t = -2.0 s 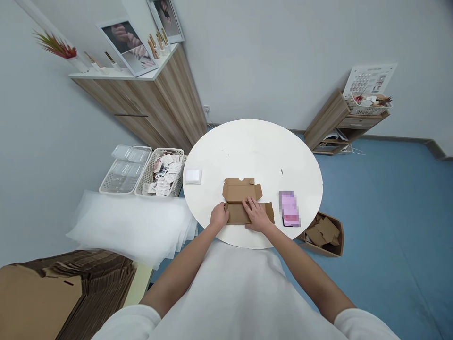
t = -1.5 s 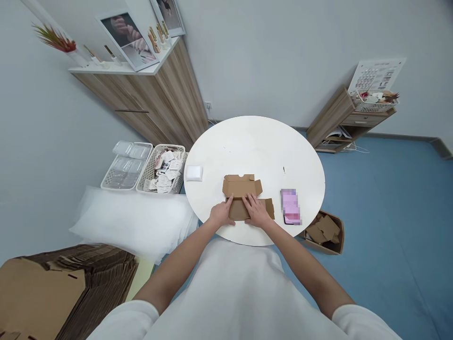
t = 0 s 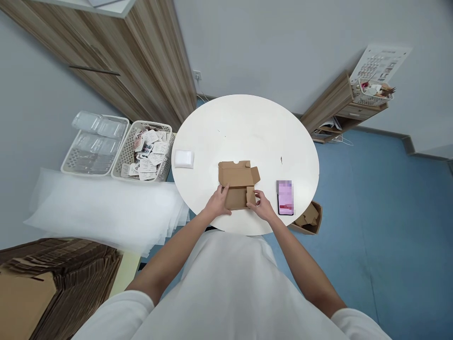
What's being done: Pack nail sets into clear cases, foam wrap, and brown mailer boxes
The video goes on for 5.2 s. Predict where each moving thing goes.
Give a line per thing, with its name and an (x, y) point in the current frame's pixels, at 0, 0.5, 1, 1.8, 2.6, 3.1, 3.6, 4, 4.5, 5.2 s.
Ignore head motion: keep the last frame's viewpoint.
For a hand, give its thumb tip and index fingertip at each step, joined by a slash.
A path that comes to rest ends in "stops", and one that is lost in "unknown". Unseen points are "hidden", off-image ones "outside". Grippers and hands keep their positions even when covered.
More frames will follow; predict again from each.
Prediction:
brown cardboard mailer box: (237, 186) (238, 187) (239, 187) (240, 185) (243, 181) stops
white foam-wrapped case: (184, 159) (184, 159) (184, 159) (184, 159) (184, 159) (184, 159) (184, 159) (185, 160) (187, 163) (216, 169)
left hand: (231, 216)/(229, 184) (232, 219)/(231, 186) (235, 220)/(230, 186) (236, 215)/(230, 182) (239, 211)/(225, 180) (240, 208)/(224, 182) (201, 184)/(193, 177) (180, 162)/(174, 158) (181, 166)/(182, 163) (208, 171)/(211, 169)
right hand: (250, 205)/(254, 192) (254, 200)/(257, 192) (257, 199)/(257, 199) (255, 198)/(256, 199) (257, 195)/(263, 187) (263, 193)/(268, 184) (233, 184)/(231, 173) (191, 164)/(200, 158) (191, 163)/(196, 159) (224, 170)/(227, 164)

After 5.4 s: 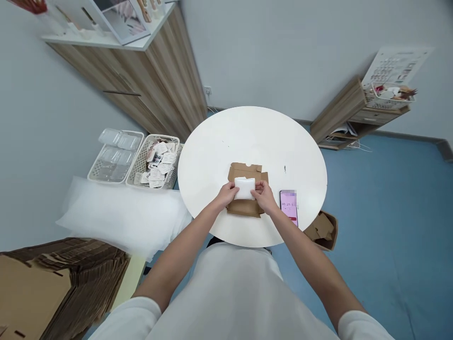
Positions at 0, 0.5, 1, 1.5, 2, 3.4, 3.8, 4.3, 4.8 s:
white foam-wrapped case: (245, 188) (249, 203) (246, 203) (239, 205) (240, 207) (246, 214) stops
left hand: (238, 188)/(240, 188) (239, 203)/(238, 196) (234, 208)/(231, 194) (234, 215)/(237, 202) (236, 215)/(236, 203) (236, 223)/(237, 207) (237, 214)/(231, 196) (230, 185)/(230, 185) (231, 194)/(230, 192)
right hand: (252, 190)/(255, 185) (253, 205)/(251, 200) (254, 209)/(250, 204) (247, 210)/(245, 206) (266, 212)/(270, 205) (253, 225)/(251, 211) (254, 221)/(262, 202) (267, 188)/(266, 187) (266, 196)/(266, 195)

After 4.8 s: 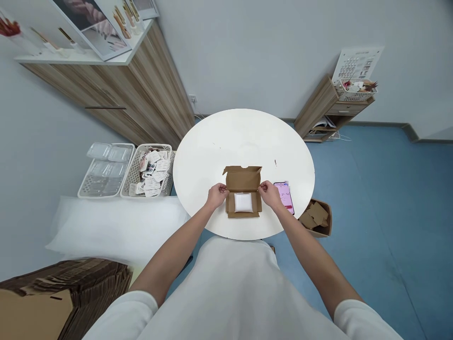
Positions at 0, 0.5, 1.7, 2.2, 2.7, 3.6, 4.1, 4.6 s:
brown cardboard mailer box: (243, 191) (245, 192) (244, 203) (244, 201) (243, 201) (243, 203) (242, 205) (243, 207)
left hand: (228, 192)/(227, 190) (224, 196)/(226, 193) (233, 220)/(229, 193) (227, 205)/(229, 193) (227, 199)/(228, 190) (228, 209)/(229, 191) (231, 219)/(229, 197) (230, 208)/(230, 200)
right hand: (260, 189)/(260, 188) (262, 180)/(261, 184) (261, 206)/(258, 194) (261, 202)/(259, 192) (263, 201)/(263, 194) (259, 212)/(256, 191) (257, 219)/(255, 198) (258, 206)/(255, 203)

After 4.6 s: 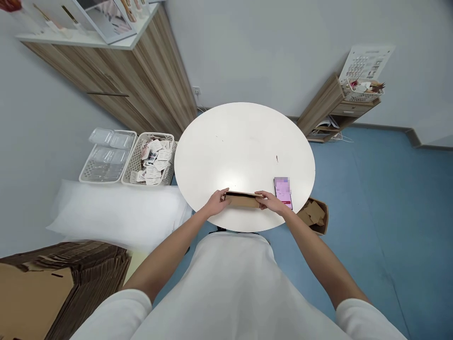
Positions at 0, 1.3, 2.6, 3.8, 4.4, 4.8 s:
brown cardboard mailer box: (243, 200) (243, 192) stops
left hand: (230, 200)/(230, 193) (232, 194)/(227, 183) (232, 192)/(229, 185) (227, 192)/(227, 182) stops
right hand: (257, 200)/(254, 196) (259, 186)/(257, 182) (261, 193)/(257, 186) stops

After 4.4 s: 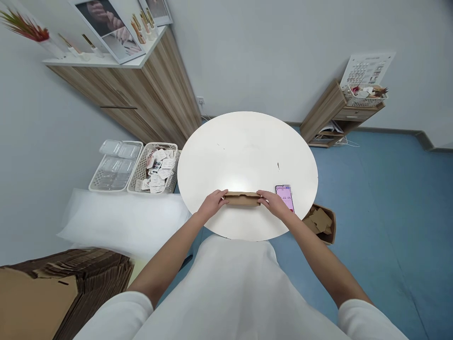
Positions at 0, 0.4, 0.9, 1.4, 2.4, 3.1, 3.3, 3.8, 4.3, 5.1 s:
brown cardboard mailer box: (242, 198) (242, 198) (243, 197) (243, 197) (247, 208) (245, 207) (246, 208) (265, 216) (358, 237) hidden
left hand: (227, 200)/(229, 192) (225, 200)/(230, 190) (227, 200)/(231, 190) (228, 198)/(225, 192) (237, 212)/(231, 209) (234, 210)/(229, 200) (236, 212)/(233, 202) (252, 217)/(251, 202) (350, 234)/(343, 216) (306, 231)/(300, 220)
right hand: (260, 200)/(255, 194) (260, 199)/(255, 192) (259, 200)/(255, 194) (259, 199)/(260, 193) (260, 212)/(263, 208) (258, 216)/(264, 209) (258, 218)/(262, 210) (278, 232)/(282, 227) (375, 258)/(371, 254) (338, 239)/(337, 232)

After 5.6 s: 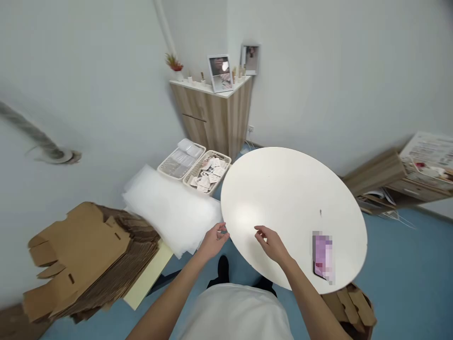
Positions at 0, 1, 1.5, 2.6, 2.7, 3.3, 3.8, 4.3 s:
press-on nail set card: hidden hidden (204, 167) (224, 179) (233, 186) (288, 237) (285, 237) (281, 238)
left hand: (228, 232)/(226, 224) (202, 174)/(201, 173) (202, 169)/(203, 167) (219, 181)/(218, 174) (228, 188)/(228, 180) (281, 235)/(279, 228) (290, 240)/(280, 230) (284, 231)/(281, 224)
right hand: (258, 235)/(254, 228) (213, 172)/(213, 170) (210, 164)/(210, 165) (226, 182)/(229, 176) (236, 189)/(239, 184) (296, 241)/(295, 240) (292, 244)/(290, 241) (276, 252)/(288, 231)

